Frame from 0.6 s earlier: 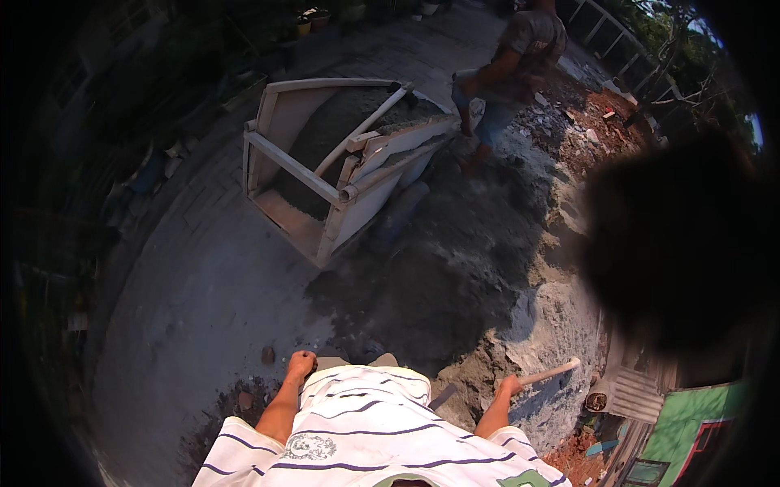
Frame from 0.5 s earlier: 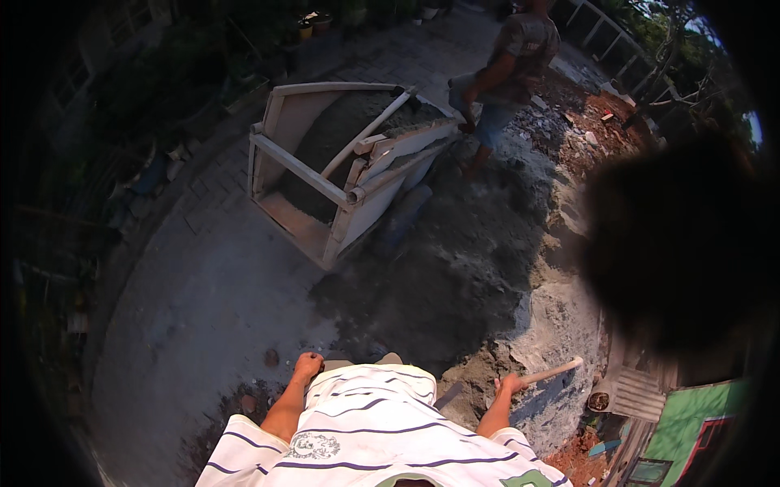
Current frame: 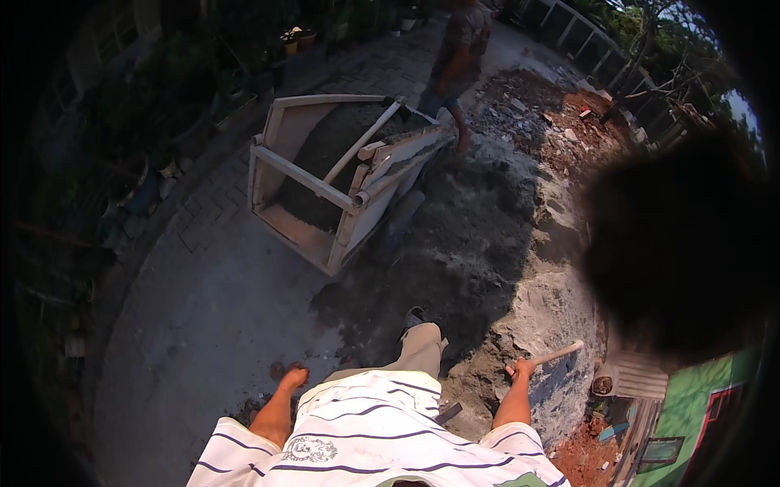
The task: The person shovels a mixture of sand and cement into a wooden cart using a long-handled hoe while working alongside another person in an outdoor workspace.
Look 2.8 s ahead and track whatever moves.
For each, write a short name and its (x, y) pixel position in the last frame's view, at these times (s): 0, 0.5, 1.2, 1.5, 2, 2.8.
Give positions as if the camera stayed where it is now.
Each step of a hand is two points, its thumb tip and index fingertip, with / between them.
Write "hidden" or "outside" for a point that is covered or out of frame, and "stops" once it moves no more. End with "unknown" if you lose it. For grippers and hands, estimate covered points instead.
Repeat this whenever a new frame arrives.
left hand: (307, 373)/(307, 373) (307, 381)/(305, 389) (321, 371)/(321, 374) (322, 369)/(319, 372) (319, 367)/(316, 367) (318, 379)/(315, 381)

